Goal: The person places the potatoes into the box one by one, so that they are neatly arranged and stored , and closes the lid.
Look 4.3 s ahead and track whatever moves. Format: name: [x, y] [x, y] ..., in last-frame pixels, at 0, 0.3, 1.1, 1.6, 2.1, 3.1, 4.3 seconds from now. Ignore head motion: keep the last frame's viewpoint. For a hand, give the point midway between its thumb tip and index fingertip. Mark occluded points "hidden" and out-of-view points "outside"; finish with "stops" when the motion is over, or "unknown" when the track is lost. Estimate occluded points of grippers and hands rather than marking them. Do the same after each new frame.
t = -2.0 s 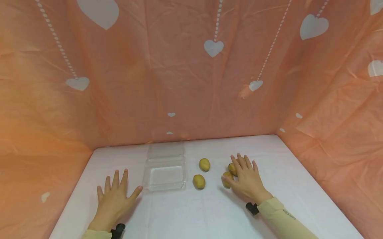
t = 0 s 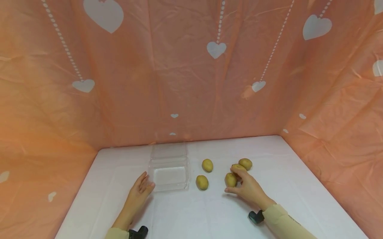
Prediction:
small yellow potato: [231, 180] [231, 180] [230, 180] [228, 178] [214, 171] [174, 166] [164, 174]
right hand: [226, 179] [226, 180] [227, 179] [224, 179] [211, 172] [170, 167] [161, 174]

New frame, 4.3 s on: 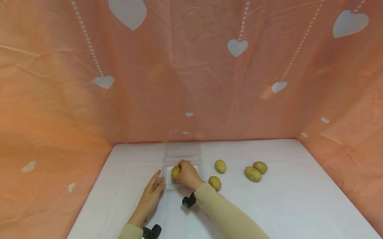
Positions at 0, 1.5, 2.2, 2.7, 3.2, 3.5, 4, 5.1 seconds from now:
right hand: [174, 173] [173, 168] [195, 168] [212, 176] [212, 181] [211, 182] [212, 183] [213, 178]

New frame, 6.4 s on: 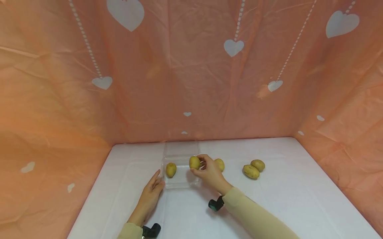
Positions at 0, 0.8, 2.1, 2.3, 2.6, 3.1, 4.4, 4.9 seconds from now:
small yellow potato: [194, 163] [184, 163] [180, 167] stops
right hand: [191, 164] [180, 164] [178, 169] [178, 169] [178, 168] [178, 163] [209, 161] [212, 161]

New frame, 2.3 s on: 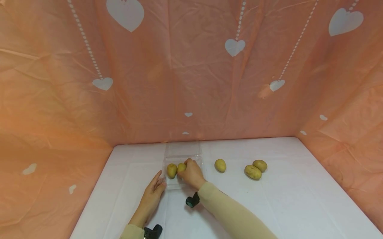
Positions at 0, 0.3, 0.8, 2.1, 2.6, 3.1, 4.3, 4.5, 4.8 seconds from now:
right hand: [180, 170] [179, 169] [179, 164] [210, 161] [214, 162] [213, 163] [218, 168] stops

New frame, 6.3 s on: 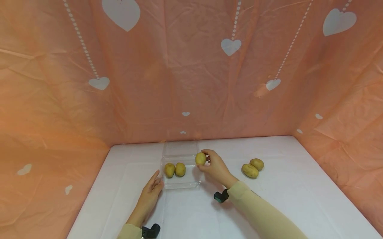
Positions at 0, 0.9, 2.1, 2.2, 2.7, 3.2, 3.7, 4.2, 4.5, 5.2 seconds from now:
small yellow potato: [200, 159] [194, 162] [191, 165] [191, 165] [191, 167] stops
right hand: [197, 159] [191, 163] [187, 167] [187, 167] [187, 168] [187, 167] [196, 162] [212, 162] [222, 163] [241, 164]

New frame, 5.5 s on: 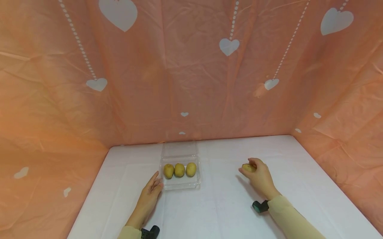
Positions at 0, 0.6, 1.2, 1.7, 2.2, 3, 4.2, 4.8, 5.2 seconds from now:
long blemished yellow potato: [248, 169] [247, 171] [246, 172] [242, 170] [234, 166] [208, 164] [179, 175] [171, 177] [169, 177]
right hand: [242, 164] [243, 168] [242, 170] [239, 170] [231, 166] [205, 164] [176, 175] [168, 178] [166, 178]

